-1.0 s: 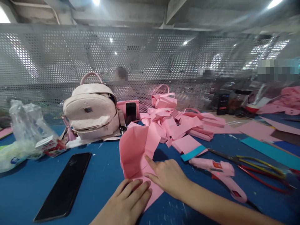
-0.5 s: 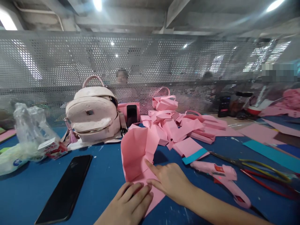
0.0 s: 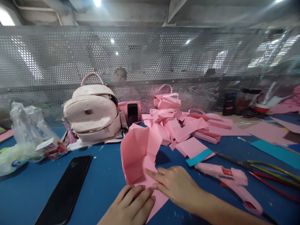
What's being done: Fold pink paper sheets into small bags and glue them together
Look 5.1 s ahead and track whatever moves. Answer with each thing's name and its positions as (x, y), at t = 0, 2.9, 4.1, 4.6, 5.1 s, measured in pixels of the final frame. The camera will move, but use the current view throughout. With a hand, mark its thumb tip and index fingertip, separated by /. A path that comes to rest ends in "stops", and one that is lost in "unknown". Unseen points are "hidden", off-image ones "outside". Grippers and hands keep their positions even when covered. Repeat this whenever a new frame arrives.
partly folded pink paper sheet: (141, 165) (152, 203) (151, 223) outside (148, 164)
left hand: (151, 222)/(155, 197) (110, 175)/(103, 196) (134, 162)/(141, 173) (145, 164)/(143, 170) (111, 177)/(119, 152)
right hand: (152, 185)/(145, 169) outside/(261, 186) (163, 179)/(160, 177) (164, 210)/(153, 184) (170, 184)/(165, 179)

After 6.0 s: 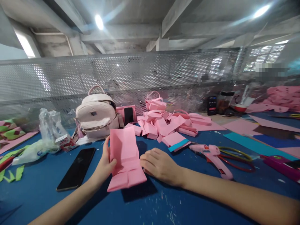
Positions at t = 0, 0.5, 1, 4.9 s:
partly folded pink paper sheet: (126, 159) (137, 158) (137, 161) (135, 151)
left hand: (117, 158)/(111, 137) (119, 153)/(110, 133) (125, 177)/(133, 173) (128, 176)/(134, 174)
right hand: (143, 166)/(140, 164) (147, 160)/(147, 163) (150, 170)/(146, 170) (147, 163)/(141, 164)

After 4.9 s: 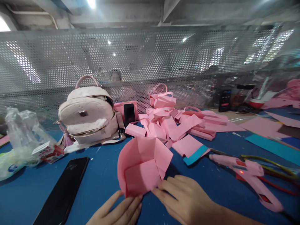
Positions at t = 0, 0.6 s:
partly folded pink paper sheet: (142, 170) (143, 163)
left hand: (134, 219)/(141, 208) (126, 210)/(135, 200)
right hand: (163, 196)/(152, 193) outside/(134, 196)

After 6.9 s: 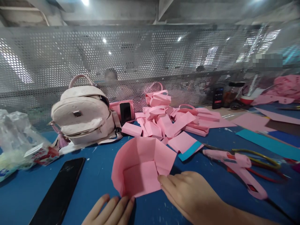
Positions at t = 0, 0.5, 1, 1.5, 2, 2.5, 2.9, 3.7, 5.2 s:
partly folded pink paper sheet: (142, 170) (135, 164) (143, 174) (144, 173) (143, 173) (144, 170) (141, 169) (140, 167) (140, 164)
right hand: (170, 185)/(166, 189) (160, 175)/(158, 178) (157, 197)/(155, 196) (155, 202)/(156, 204) (156, 204)/(157, 206) (152, 199)/(155, 195) (160, 180)/(161, 184) (154, 182)/(152, 183) (150, 180)/(147, 181)

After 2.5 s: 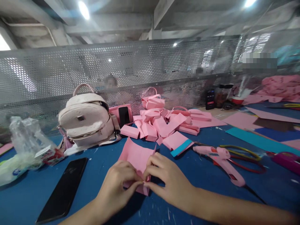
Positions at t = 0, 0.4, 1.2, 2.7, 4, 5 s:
left hand: (143, 180)/(143, 186) (139, 175)/(141, 176) (140, 171)/(142, 174) (136, 176)/(140, 175) (137, 174)/(139, 180) (138, 191)/(142, 190)
right hand: (144, 186)/(146, 182) (151, 171)/(152, 173) (146, 173)/(145, 173) (143, 171)/(140, 172) (140, 173)/(144, 178) (152, 188)/(146, 189)

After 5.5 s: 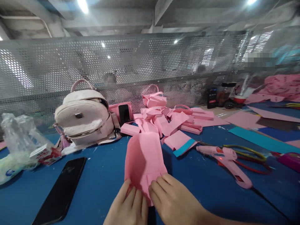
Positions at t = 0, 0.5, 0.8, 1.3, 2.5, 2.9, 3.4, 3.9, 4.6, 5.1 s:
partly folded pink paper sheet: (144, 167) (145, 161) (148, 173) (137, 217) outside outside outside outside stops
left hand: (142, 200)/(143, 198) (141, 192)/(143, 189) (129, 170)/(132, 173) (132, 182)/(130, 192) (113, 197)/(122, 192) (121, 192)/(127, 186) (118, 197)/(128, 185) (119, 199)/(125, 188) (116, 204)/(124, 187) (119, 197)/(123, 187)
right hand: (153, 193)/(150, 195) (151, 190)/(151, 192) (152, 199)/(151, 188) (144, 185)/(137, 170) (151, 194)/(143, 182) (150, 195)/(143, 182) (152, 191)/(142, 181) (147, 188)/(142, 182) (150, 187)/(142, 182) (138, 194)/(135, 183)

